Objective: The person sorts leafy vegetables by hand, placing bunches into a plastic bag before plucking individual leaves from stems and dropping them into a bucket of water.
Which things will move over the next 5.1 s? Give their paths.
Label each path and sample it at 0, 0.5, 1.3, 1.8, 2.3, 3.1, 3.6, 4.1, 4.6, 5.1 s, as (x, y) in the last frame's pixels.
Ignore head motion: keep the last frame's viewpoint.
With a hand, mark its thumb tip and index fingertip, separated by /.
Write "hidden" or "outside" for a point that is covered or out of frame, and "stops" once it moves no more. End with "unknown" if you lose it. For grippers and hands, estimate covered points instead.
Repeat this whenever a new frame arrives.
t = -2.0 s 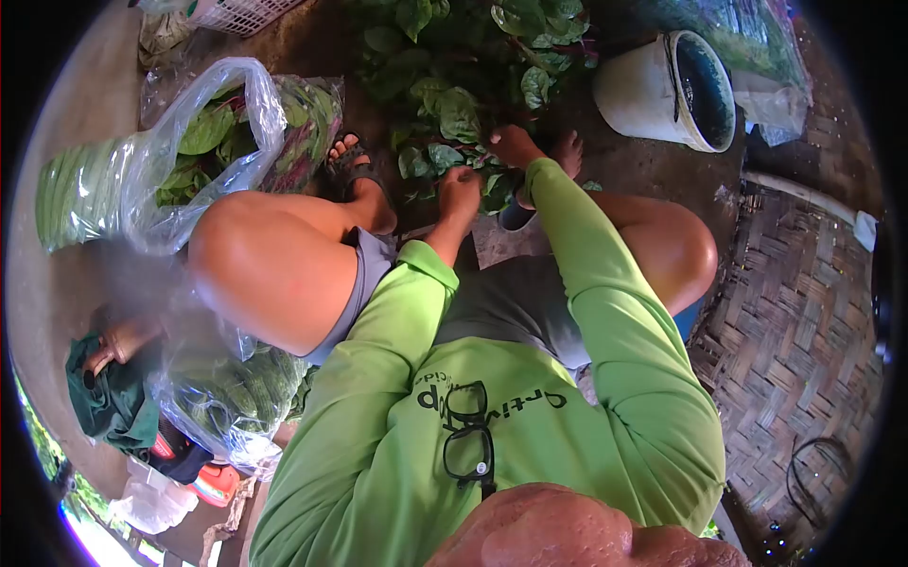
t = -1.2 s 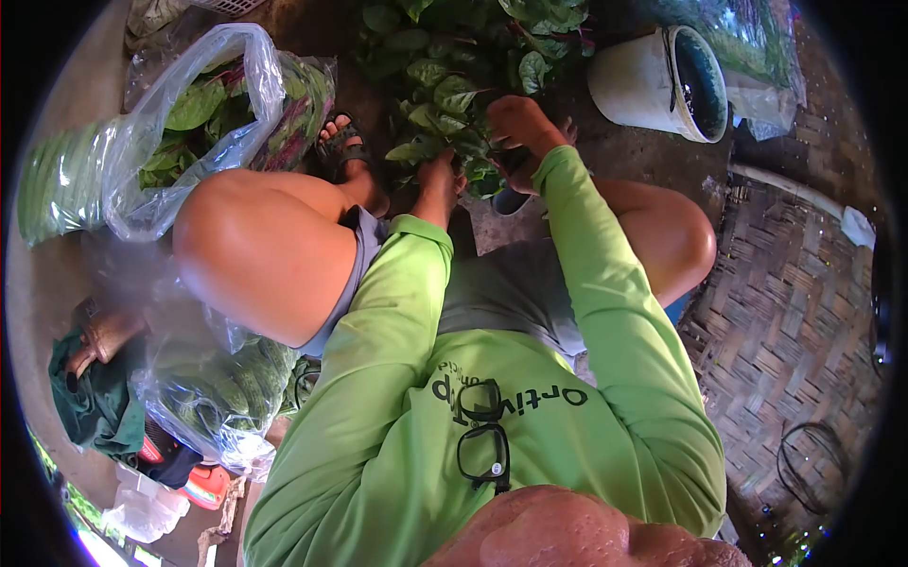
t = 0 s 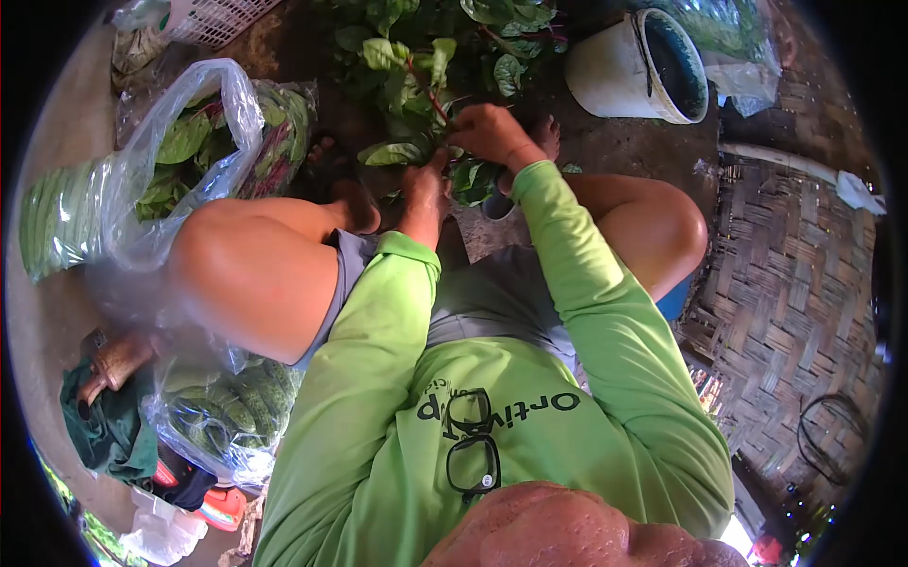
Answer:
bunch of red-stemmed leafy greens: (407, 133) (414, 128) (402, 123) (393, 131) (382, 138) (406, 135) (345, 108) (351, 116) (352, 114) (360, 117)
left hand: (443, 150)/(442, 153) (423, 145)/(434, 147) (432, 138)/(438, 156) (427, 146)/(422, 154) (420, 153)/(417, 161) (435, 151)/(437, 161) (385, 111)/(385, 131) (393, 115)/(382, 129) (390, 117)/(388, 127) (403, 119)/(403, 134)
right hand: (456, 138)/(459, 128) (442, 156)/(448, 154) (433, 164)/(441, 156) (479, 105)/(476, 100) (486, 102)/(488, 102) (444, 178)/(446, 175) (505, 136)/(506, 136) (481, 161)/(481, 161) (477, 162)/(477, 162) (530, 70)/(527, 68)

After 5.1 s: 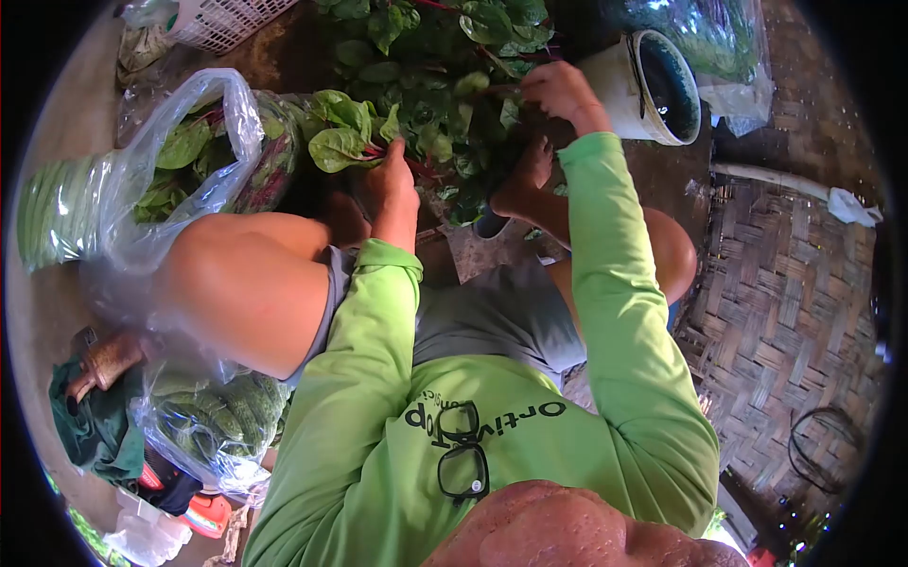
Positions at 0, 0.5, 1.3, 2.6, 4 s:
bunch of red-stemmed leafy greens: (357, 133) (376, 138) (368, 138) (386, 141) (398, 131)
left hand: (399, 137)/(399, 151) (413, 142)/(415, 148) (405, 134)/(416, 143) (414, 140)/(430, 144) (417, 126)/(442, 129)
right hand: (525, 92)/(522, 90) (437, 156)/(437, 149) (429, 76)/(435, 69) (477, 72)/(476, 67) (449, 148)/(441, 144)

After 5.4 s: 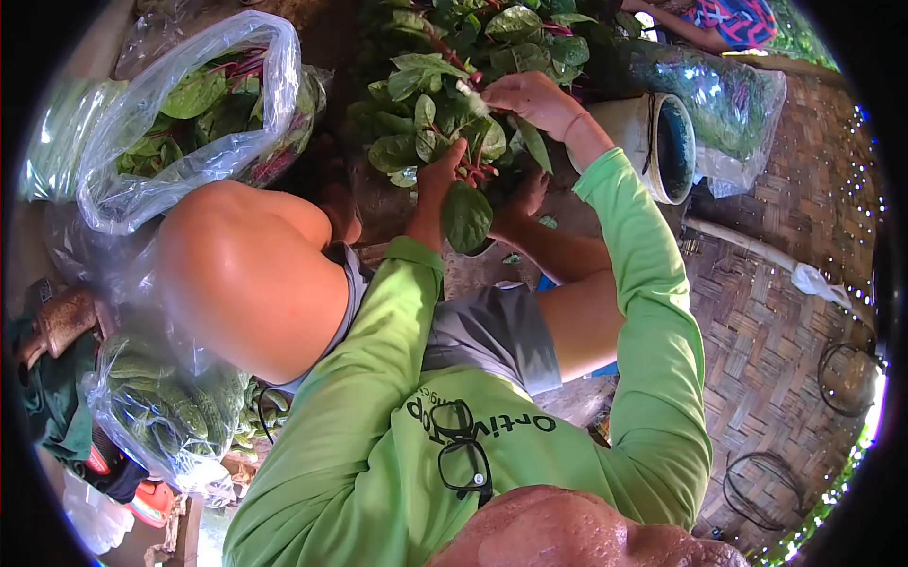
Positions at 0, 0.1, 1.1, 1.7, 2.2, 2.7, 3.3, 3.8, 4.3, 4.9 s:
bunch of red-stemmed leafy greens: (426, 142) (428, 141) (421, 145) (409, 133) (425, 125) (420, 120) (437, 125) (444, 130) (443, 129) (446, 140)
left hand: (463, 141)/(470, 158) (462, 143)/(470, 159) (453, 152)/(458, 166) (446, 146)/(458, 158) (456, 132)/(460, 135) (453, 124)/(457, 130) (454, 137)/(469, 147) (467, 140)/(473, 148) (469, 137)/(472, 142) (466, 143)/(471, 153)
right hand: (487, 99)/(487, 101) (486, 107)/(482, 110) (481, 132)/(476, 125) (468, 171)/(458, 166) (501, 7)/(501, 1) (511, 10)/outside (487, 160)/(482, 152) (537, 78)/(531, 70) (554, 39)/(552, 33) (558, 60)/(556, 52)

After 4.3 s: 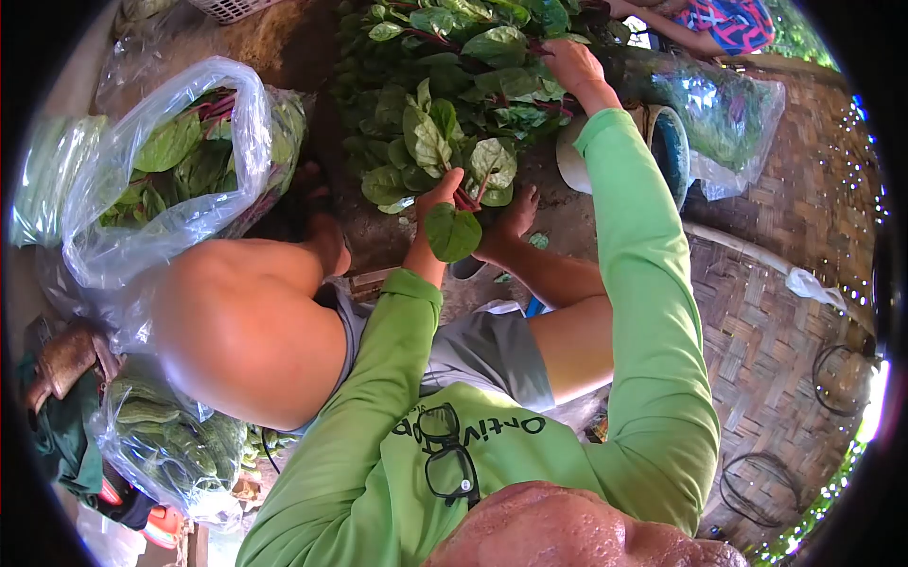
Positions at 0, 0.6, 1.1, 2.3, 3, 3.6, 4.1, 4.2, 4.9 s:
bunch of red-stemmed leafy greens: (430, 159) (432, 172) (429, 186) (410, 181) (410, 172) (671, 166) (713, 176) (694, 175) (668, 171)
left hand: (457, 168)/(460, 172) (454, 175)/(460, 184) (458, 195)/(468, 212) (460, 213)/(461, 214) (427, 203)/(446, 194) (563, 294)/(555, 256) (462, 319)/(490, 226) (464, 290)/(483, 204) (481, 261)/(484, 181)
right hand: (545, 56)/(543, 49) (550, 87)/(548, 76) (515, 165)/(504, 149) (460, 228)/(470, 204) (463, 206)/(466, 190) (700, 220)/(697, 198) (739, 215)/(742, 203) (725, 200)/(725, 191) (640, 148)/(640, 151)

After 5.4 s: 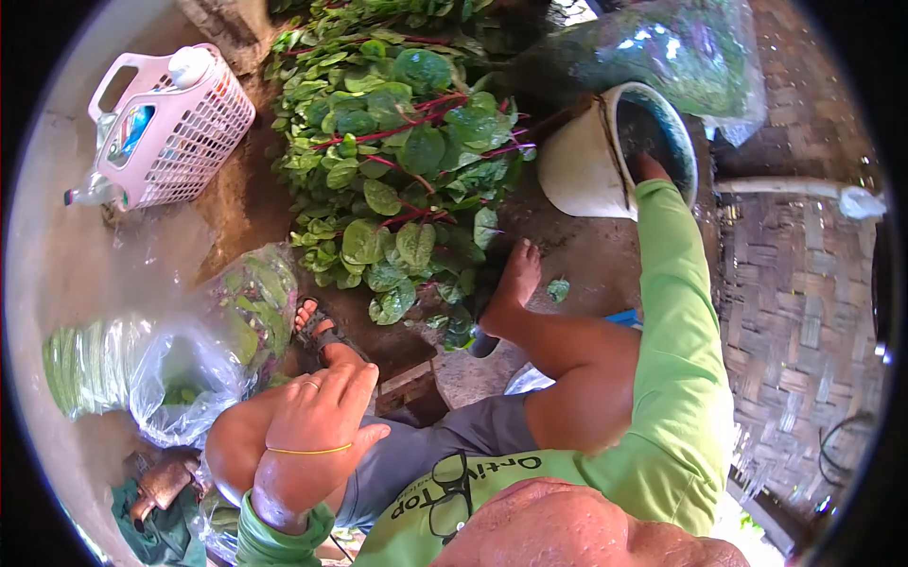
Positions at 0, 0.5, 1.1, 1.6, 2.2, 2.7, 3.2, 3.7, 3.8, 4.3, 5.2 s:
bunch of red-stemmed leafy greens: (667, 158) (670, 163) (694, 122) (448, 37) (405, 58) (410, 61) (420, 77) (386, 125) (376, 128) (120, 238) (123, 357)
clear plastic bag of leafy greens: (206, 357) (206, 357) (206, 357) (206, 357) (206, 357) (206, 357) (206, 357) (206, 357) (206, 357) (191, 407) (220, 360)
left hand: (387, 438)/(370, 371) (401, 465)/(396, 418) (407, 484)/(411, 443) (411, 456)/(407, 426) (404, 450)/(396, 416) (403, 451)/(395, 417) (401, 446)/(391, 415) (221, 475)/(191, 445) (205, 432)/(180, 411) (244, 485)/(219, 471) (126, 402)/(128, 404)
right hand: (633, 156)/(633, 155) (710, 164)/(708, 154) (753, 122)/(745, 105) outside outside outside (546, 13)/outside (504, 96)/(479, 58) (483, 115)/(462, 76) (173, 220)/(184, 197) (166, 349)/(137, 333)

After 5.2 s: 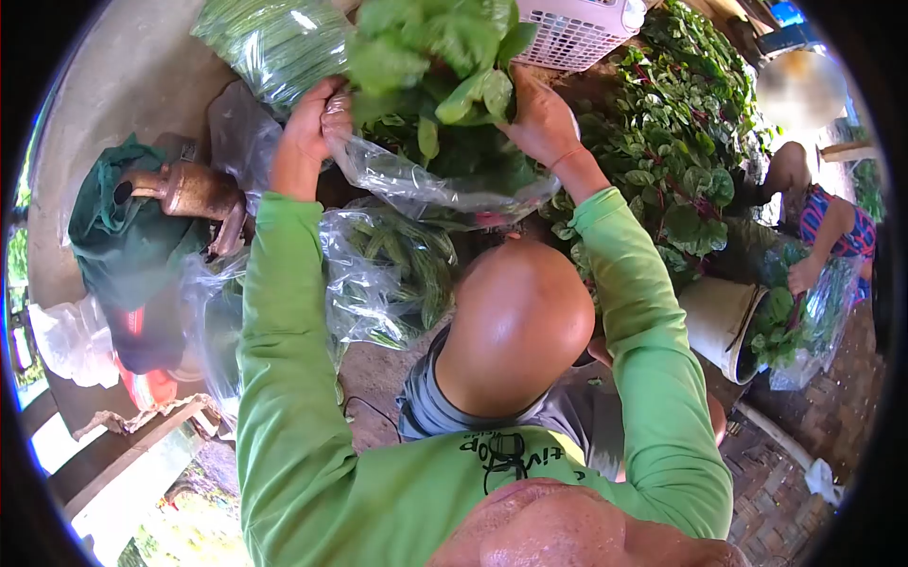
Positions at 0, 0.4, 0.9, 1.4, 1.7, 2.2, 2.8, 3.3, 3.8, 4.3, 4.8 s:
bunch of red-stemmed leafy greens: (443, 57) (399, 102) (401, 142) (428, 143) stops
clear plastic bag of leafy greens: (443, 170) (439, 147) (421, 147) (426, 155) (434, 142) (434, 135) (534, 193) stops
left hand: (338, 79)/(343, 82) (331, 55)/(338, 52) (324, 89)/(307, 74) (339, 155)/(344, 157) (285, 123)/(311, 115) (323, 121)/(310, 111) (777, 363)/(777, 357) (716, 383)/(720, 372) (707, 393)/(719, 375) (675, 397)/(695, 372) (667, 394)/(691, 371)
right hand: (500, 114)/(499, 72) (479, 170)/(455, 134) (484, 205)/(458, 174) (532, 165)/(548, 140) (558, 124)/(552, 124) (609, 140)/(603, 121) (811, 327)/(805, 314) (707, 317)/(706, 313) (691, 321)/(693, 315) (677, 334)/(679, 326) (669, 334)/(669, 323)

